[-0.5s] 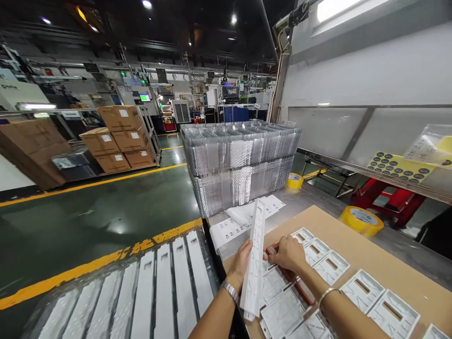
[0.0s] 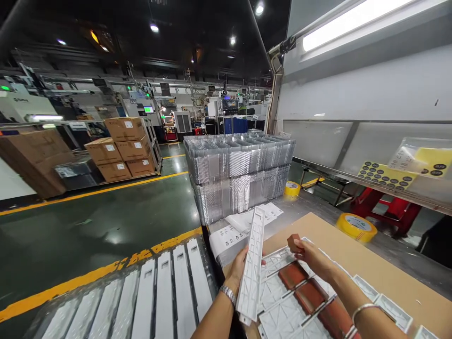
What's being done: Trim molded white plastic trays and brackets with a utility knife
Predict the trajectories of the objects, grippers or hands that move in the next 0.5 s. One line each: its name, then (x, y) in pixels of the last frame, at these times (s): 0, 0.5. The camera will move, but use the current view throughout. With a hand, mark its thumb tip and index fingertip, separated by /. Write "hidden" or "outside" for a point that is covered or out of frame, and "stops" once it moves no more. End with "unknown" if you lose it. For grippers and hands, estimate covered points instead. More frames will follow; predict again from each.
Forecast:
white ribbed plastic tray: (252, 265) (269, 294)
reddish-brown rectangular block: (297, 248) (271, 279)
left hand: (251, 242)/(261, 253) (261, 277)/(267, 265)
right hand: (284, 243)/(285, 242) (276, 294)/(272, 253)

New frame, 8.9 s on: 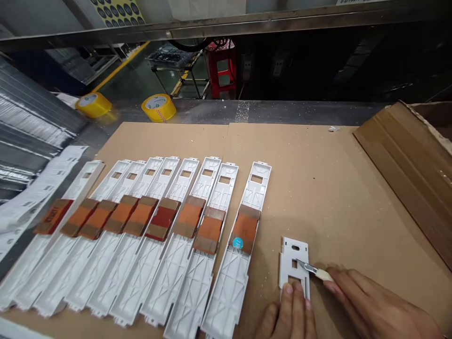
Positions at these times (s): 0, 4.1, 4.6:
white plastic bracket with cutouts: (296, 315) outside hidden
utility knife: (323, 275) outside hidden
left hand: (311, 334)/(309, 303) outside unknown
right hand: (335, 291)/(322, 272) outside unknown

